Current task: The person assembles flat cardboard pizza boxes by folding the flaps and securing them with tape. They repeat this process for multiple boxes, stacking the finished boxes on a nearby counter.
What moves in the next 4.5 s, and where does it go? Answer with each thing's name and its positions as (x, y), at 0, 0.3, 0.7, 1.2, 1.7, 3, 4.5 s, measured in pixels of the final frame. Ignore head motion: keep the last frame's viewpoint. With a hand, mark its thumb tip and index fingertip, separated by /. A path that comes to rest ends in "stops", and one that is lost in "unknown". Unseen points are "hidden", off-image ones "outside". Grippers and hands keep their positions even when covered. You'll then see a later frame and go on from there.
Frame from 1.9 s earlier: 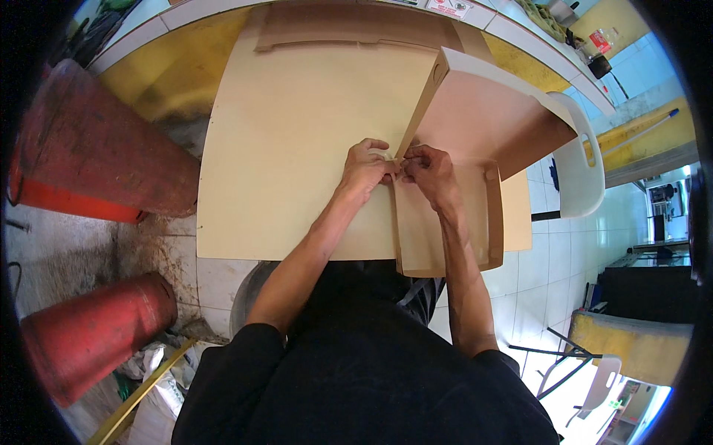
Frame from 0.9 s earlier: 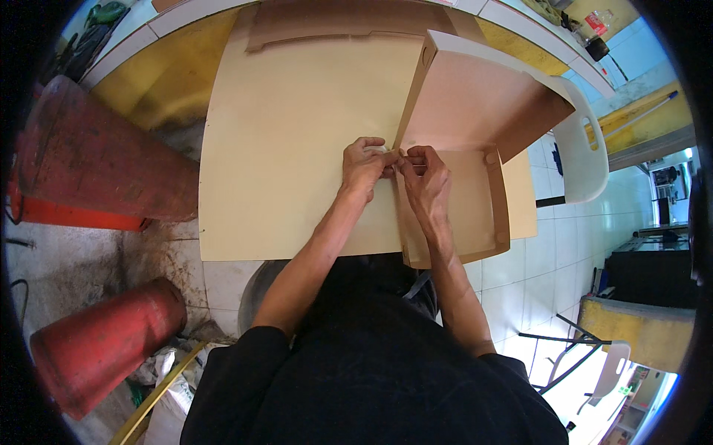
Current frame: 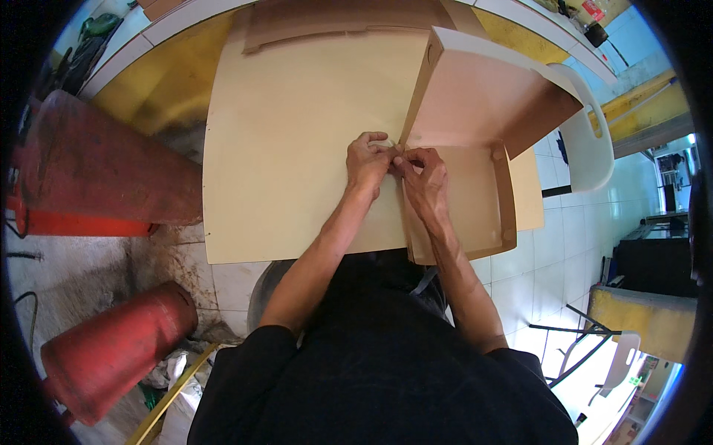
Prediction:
folded cardboard pizza box: (470, 147) (464, 145) (458, 151) (445, 154) (453, 160) (435, 156) (443, 128)
left hand: (400, 147)/(384, 137) (392, 145)/(373, 126) (380, 142)/(371, 118) (388, 161)/(376, 115) (405, 132)/(404, 106) (370, 187)/(360, 167) (406, 147)/(380, 128)
right hand: (406, 158)/(407, 158) (413, 146)/(409, 137) (392, 149)/(393, 151) (387, 151)/(387, 154) (514, 187)/(520, 181) (454, 234)/(483, 215) (473, 193)/(476, 172)

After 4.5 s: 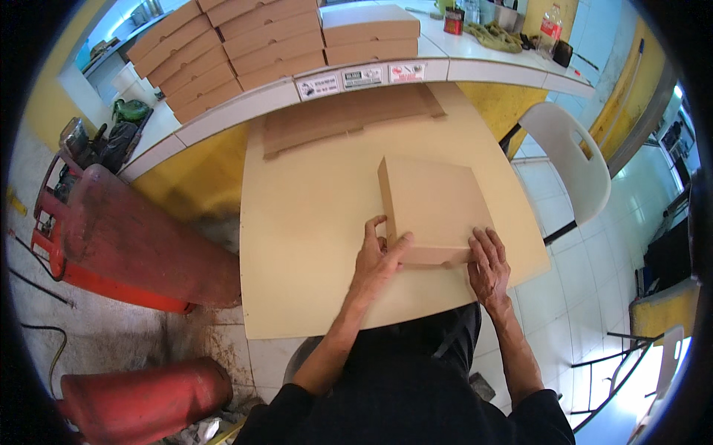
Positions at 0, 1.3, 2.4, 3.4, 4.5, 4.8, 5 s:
folded cardboard pizza box: (435, 209) (365, 10) (380, 10) stops
flat cardboard pizza box blank: (351, 115) (351, 115) (335, 121) stops
left hand: (404, 234)/(384, 219) (399, 191)/(396, 193) stops
right hand: (475, 259)/(471, 240) (392, 21)/outside (336, 139)/(337, 136) (341, 139)/(339, 134) (341, 134)/(339, 132) (357, 122)/(354, 120) (368, 129)/(365, 124)

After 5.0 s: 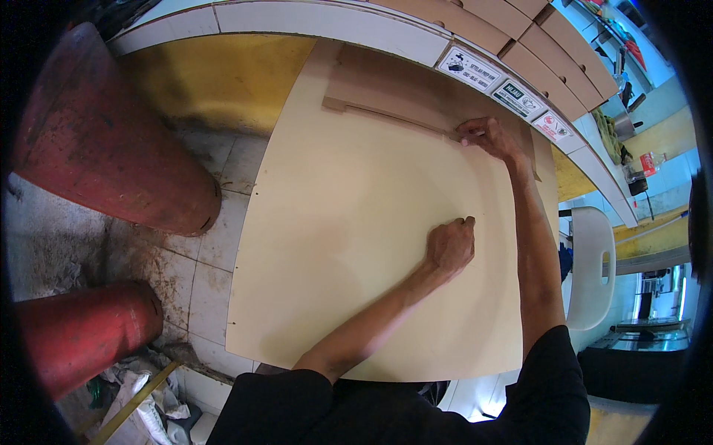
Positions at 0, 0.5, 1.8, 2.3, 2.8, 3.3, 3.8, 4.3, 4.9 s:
flat cardboard pizza box blank: (430, 102) (431, 102) (433, 138) (431, 137) (431, 137) (432, 138) (432, 139) (430, 139) (439, 149)
left hand: (470, 231)/(465, 229) (470, 234)/(466, 233) (433, 180)/(404, 157) (433, 181)/(405, 157) (429, 181)/(408, 155) (425, 178)/(405, 150) (379, 166)/(344, 140) (385, 166)/(346, 139) (304, 144)/(308, 135)
right hand: (463, 139)/(459, 129) (462, 140)/(458, 133) (443, 191)/(440, 177) (447, 194)/(442, 177) (459, 198)/(452, 187) (460, 192)/(455, 184) (414, 172)/(413, 162) (413, 171)/(409, 163) (439, 185)/(432, 175)

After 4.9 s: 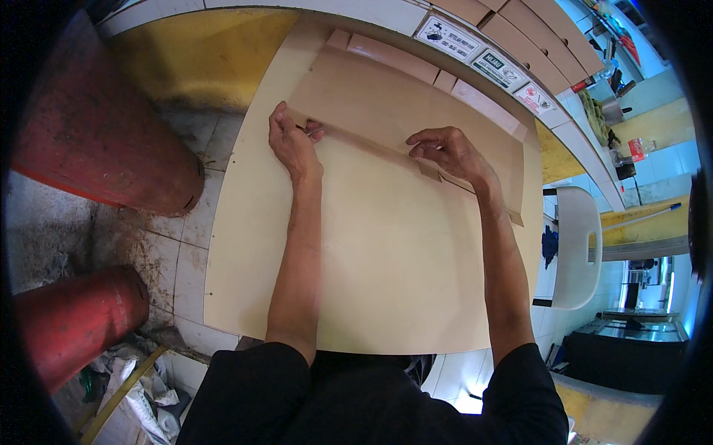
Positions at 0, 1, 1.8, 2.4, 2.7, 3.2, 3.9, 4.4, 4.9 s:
flat cardboard pizza box blank: (418, 117) (440, 124) (449, 134) (456, 133) (454, 134) (456, 134) (463, 140) (467, 146) (468, 147)
left hand: (281, 112)/(287, 105) (323, 104)/(321, 96) (350, 111)/(361, 110) (360, 109)/(368, 108) (360, 108)/(367, 108) (360, 109)/(365, 108) (373, 118)/(374, 109) (397, 141)/(392, 120) (401, 151)/(395, 128)
right hand: (418, 153)/(411, 144) (366, 131)/(366, 114) (380, 158)/(375, 144) (387, 177)/(377, 157) (385, 176)/(376, 157) (387, 161)/(380, 153) (388, 121)/(391, 111) (389, 125)/(389, 118) (400, 167)/(403, 152)

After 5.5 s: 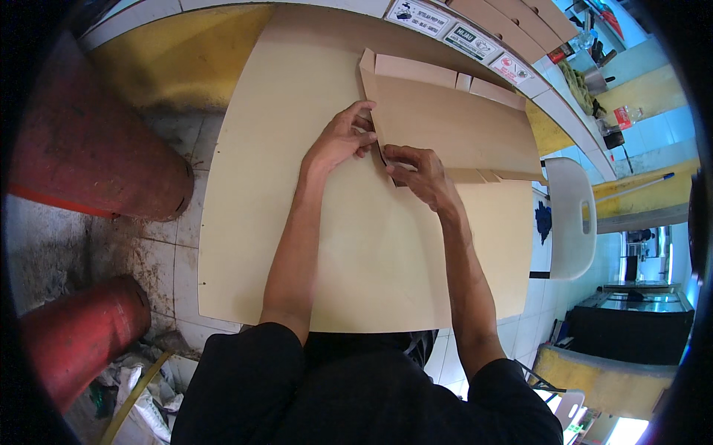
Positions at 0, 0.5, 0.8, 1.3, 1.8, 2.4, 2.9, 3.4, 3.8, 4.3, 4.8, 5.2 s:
flat cardboard pizza box blank: (455, 125) (477, 125) (507, 123) (471, 155) (502, 158) (537, 285) (489, 282) (465, 270) (575, 296) (577, 350) (585, 363) (567, 380)
stack of flat cardboard box blanks: hidden (393, 141) (431, 133) (448, 213) (504, 217) (530, 154) (576, 189) stops
left hand: (377, 136)/(375, 108) (360, 138)/(357, 87) (352, 131)/(342, 87) (365, 128)/(362, 101) (420, 198)/(421, 174) (393, 116)/(390, 109) (362, 127)/(351, 106) (369, 222)/(345, 201) (586, 248)/(602, 212) (612, 294)/(629, 286) (631, 315)/(649, 298) (601, 378)/(608, 379)
right hand: (388, 168)/(387, 153) (436, 125)/(428, 108) (540, 98)/(531, 70) (427, 203)/(441, 168) (488, 181)/(488, 171) (542, 350)/(548, 347) (473, 336)/(477, 329) (415, 325)/(411, 307) (599, 290)/(644, 290) (614, 318)/(630, 301) (626, 300)/(634, 301) (592, 321)/(600, 322)

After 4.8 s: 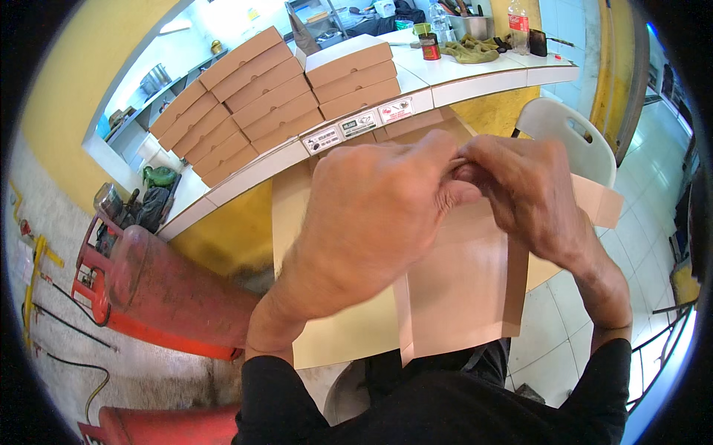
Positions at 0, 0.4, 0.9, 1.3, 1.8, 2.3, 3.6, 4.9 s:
flat cardboard pizza box blank: (462, 256) (421, 279) (433, 263) (440, 258) (422, 262) (425, 255) (433, 257) (422, 247)
left hand: (442, 182)/(444, 150) (342, 250)/(340, 246) (280, 225)/(281, 223) (331, 274)/(326, 213) (259, 205)/(279, 205) (285, 215)/(308, 217) (309, 186)/(334, 206) (367, 232)/(366, 238)
right hand: (471, 172)/(477, 162) (519, 216)/(515, 209) (532, 205)/(532, 164) (568, 169)/(580, 145) (585, 273)/(550, 235) (525, 162)/(517, 117) (544, 175)/(522, 156) (485, 220)/(482, 215)

